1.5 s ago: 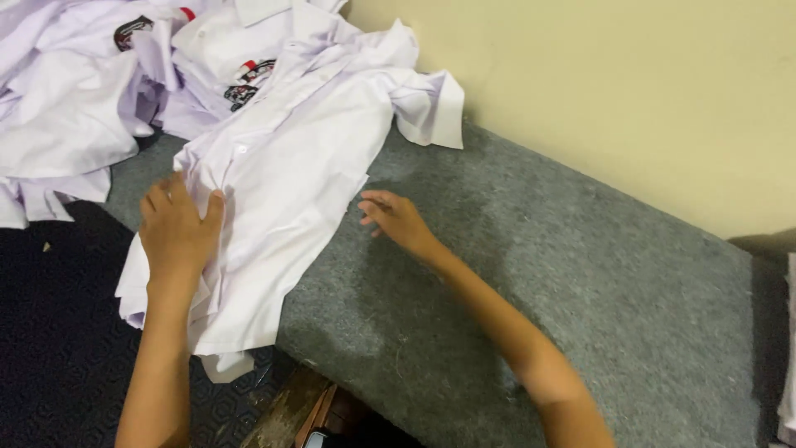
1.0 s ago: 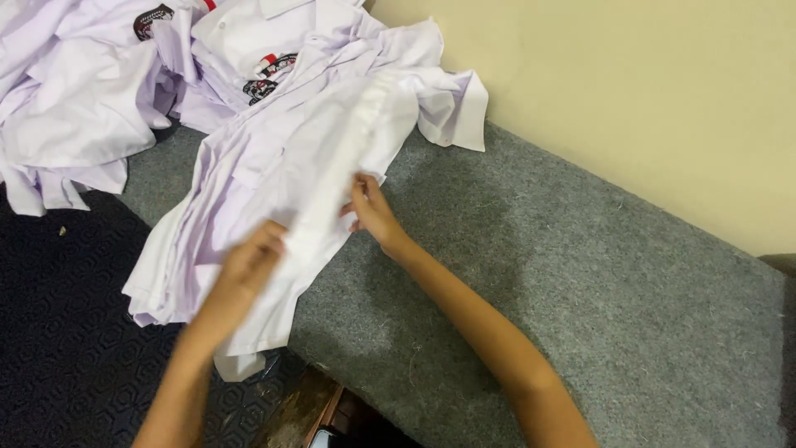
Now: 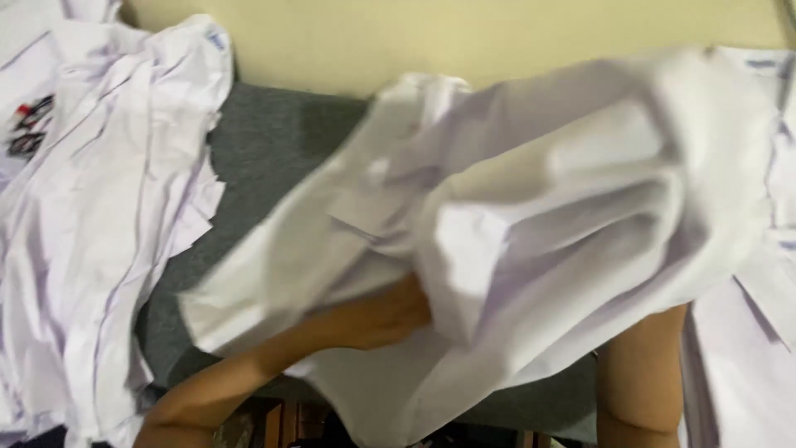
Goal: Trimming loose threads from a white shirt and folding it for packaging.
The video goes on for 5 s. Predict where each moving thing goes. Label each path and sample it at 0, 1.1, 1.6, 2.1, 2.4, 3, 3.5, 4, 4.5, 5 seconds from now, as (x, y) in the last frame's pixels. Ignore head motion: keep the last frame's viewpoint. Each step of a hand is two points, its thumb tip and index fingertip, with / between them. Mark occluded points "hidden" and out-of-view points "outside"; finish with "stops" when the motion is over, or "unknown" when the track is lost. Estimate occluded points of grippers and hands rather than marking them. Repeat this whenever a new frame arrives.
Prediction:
white short-sleeved shirt with badge: (498, 236) (461, 298) (474, 309) (483, 336) (478, 337) (478, 337) (483, 298) (482, 305) (478, 309) (461, 297)
left hand: (406, 325)/(422, 307) (261, 360)/(272, 366) (382, 346)/(358, 350) (348, 417)/(335, 418) (455, 247)/(442, 242) (435, 218)/(400, 208) (405, 143)/(398, 126) (463, 188)/(473, 180) (466, 223)/(480, 209) (431, 157)/(413, 150)
right hand: (360, 188)/(347, 161) (581, 259)/(573, 242) (610, 386)/(627, 401) outside/(599, 445) (616, 307)/(612, 325) (641, 262)/(649, 265) (650, 184)/(636, 191) (597, 235)/(592, 221) (553, 260)/(553, 258) (583, 181)/(590, 188)

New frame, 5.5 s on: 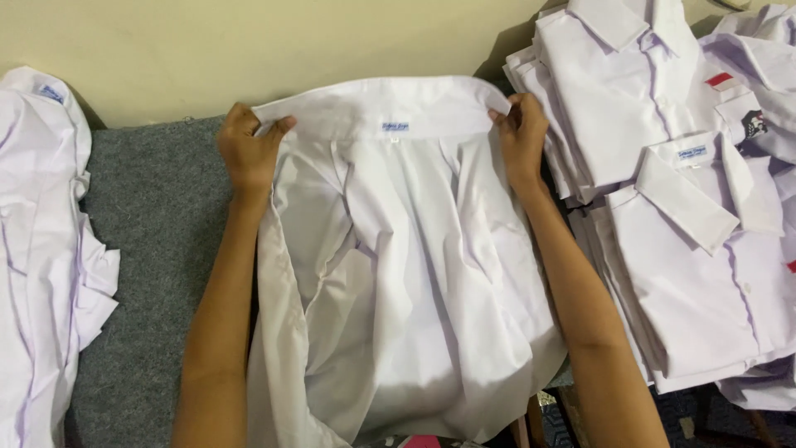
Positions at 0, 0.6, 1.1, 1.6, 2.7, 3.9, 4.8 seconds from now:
white short-sleeved shirt with badge: (404, 268) (404, 282) (398, 291) (440, 295) (400, 283) (398, 287) (405, 274)
left hand: (301, 113)/(267, 136) (275, 171)/(257, 172) (274, 130)/(277, 139) (323, 157)/(347, 150) (189, 164)/(202, 178) (428, 194)/(450, 187) (421, 72)/(444, 73)
right hand: (495, 109)/(509, 103) (384, 286)/(376, 278) (293, 400)/(322, 395) (521, 338)/(527, 330) (465, 361)/(459, 320) (537, 284)/(544, 290) (526, 387)/(536, 353)

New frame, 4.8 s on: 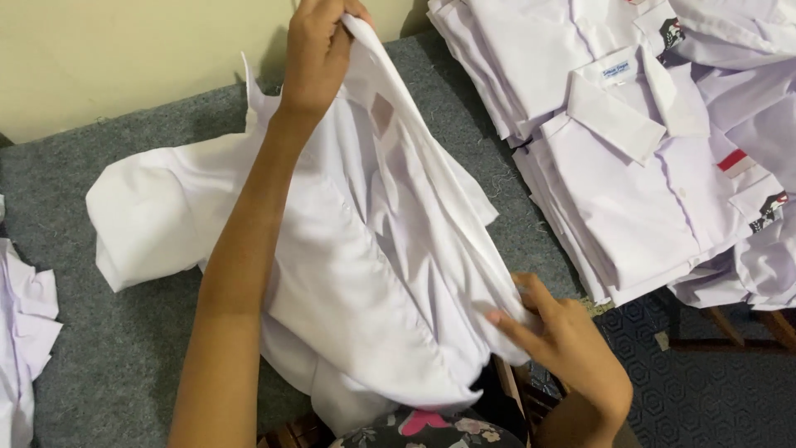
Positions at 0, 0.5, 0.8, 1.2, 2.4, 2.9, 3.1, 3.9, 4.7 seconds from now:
white short-sleeved shirt with badge: (361, 243) (360, 244) (332, 254) (333, 258) (364, 227) (363, 235) (363, 231) (355, 232) (365, 245)
left hand: (339, 29)/(363, 26) (317, 72)/(325, 77) (258, 119)/(266, 137) (375, 119)/(369, 131) (459, 161)/(460, 155) (455, 169)/(462, 170) (456, 163)/(455, 168) (455, 240)/(483, 218) (449, 154)/(450, 155)
right hand: (497, 330)/(503, 297) outside/(444, 432) outside/(343, 436) (470, 319)/(458, 305) (512, 367)/(523, 339) (542, 391)/(540, 387) (553, 367)/(539, 348) (544, 398)/(541, 374) (591, 352)/(587, 349)

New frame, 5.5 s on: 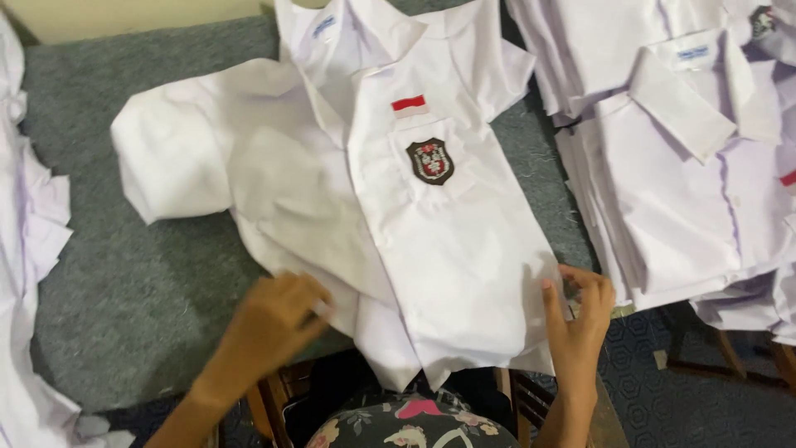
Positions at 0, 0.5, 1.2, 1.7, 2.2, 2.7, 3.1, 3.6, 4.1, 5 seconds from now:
white short-sleeved shirt with badge: (379, 205) (365, 208) (357, 209) (361, 216) (361, 222) (360, 224) (365, 226) (375, 244) (366, 245) (358, 240)
left hand: (335, 321)/(325, 306) (321, 303)/(326, 278) (277, 314)/(281, 325) (329, 348)/(347, 320) (273, 406)/(278, 396) (254, 379)/(243, 366) (231, 404)/(227, 422) (139, 244)/(133, 265) (72, 202)/(22, 204) (54, 256)/(46, 216)
right hand: (543, 286)/(557, 272) (373, 378)/(370, 366) (425, 327)/(426, 318) (411, 336)/(418, 331) (466, 294)/(461, 281) (525, 271)/(531, 265) (530, 296)/(542, 287) (543, 280)/(549, 258) (540, 266)/(543, 251) (533, 261)/(536, 247)

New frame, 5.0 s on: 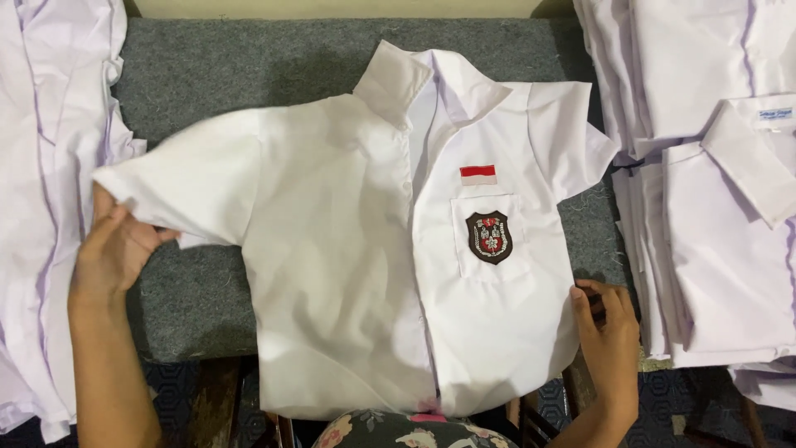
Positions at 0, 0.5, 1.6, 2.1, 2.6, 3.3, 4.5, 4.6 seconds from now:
white short-sleeved shirt with badge: (404, 243) (407, 245) (415, 240) (413, 241) (404, 228) (415, 216) stops
left hand: (131, 209)/(129, 172) (171, 226)/(138, 183) (269, 169)/(247, 129) (573, 136)/(583, 85) (594, 108)/(577, 100) (602, 97)/(591, 76) (591, 142)/(591, 139) (571, 160)/(577, 154)
right hand: (576, 295)/(579, 281) (575, 293)/(580, 279) (597, 211)/(599, 191) (601, 157)/(624, 136) (594, 154)/(601, 166) (666, 141)/(696, 91) (658, 152)/(666, 109) (662, 147)/(670, 110)

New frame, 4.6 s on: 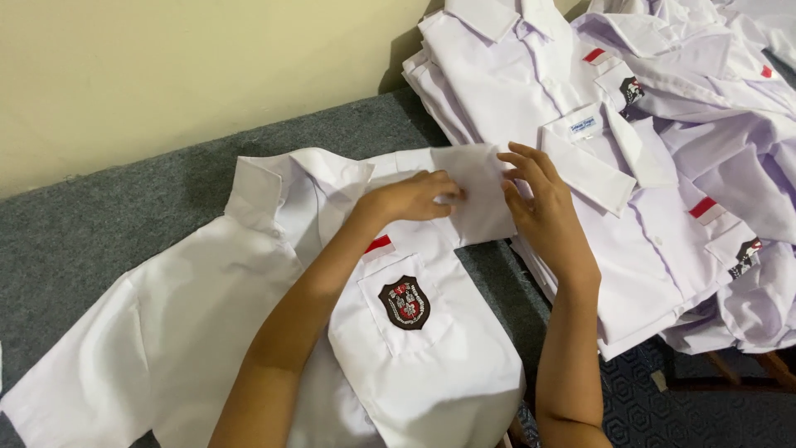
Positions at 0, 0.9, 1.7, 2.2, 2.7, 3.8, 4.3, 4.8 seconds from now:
white short-sleeved shirt with badge: (323, 317) (338, 325) (328, 329) (326, 326) (322, 339) (318, 315) (349, 289) (351, 291)
left hand: (450, 209)/(455, 200) (301, 207)/(251, 158) (159, 236)/(184, 261) (173, 237)/(192, 245) (137, 242)/(153, 215) (381, 235)/(388, 233) (399, 214)/(393, 213) (418, 200)/(411, 198)
right hand: (504, 190)/(495, 160) (354, 190)/(366, 189) (366, 158)/(364, 148) (350, 158)/(369, 133) (327, 189)/(320, 184) (377, 271)/(401, 237) (399, 283)/(397, 276) (457, 349)/(450, 342)

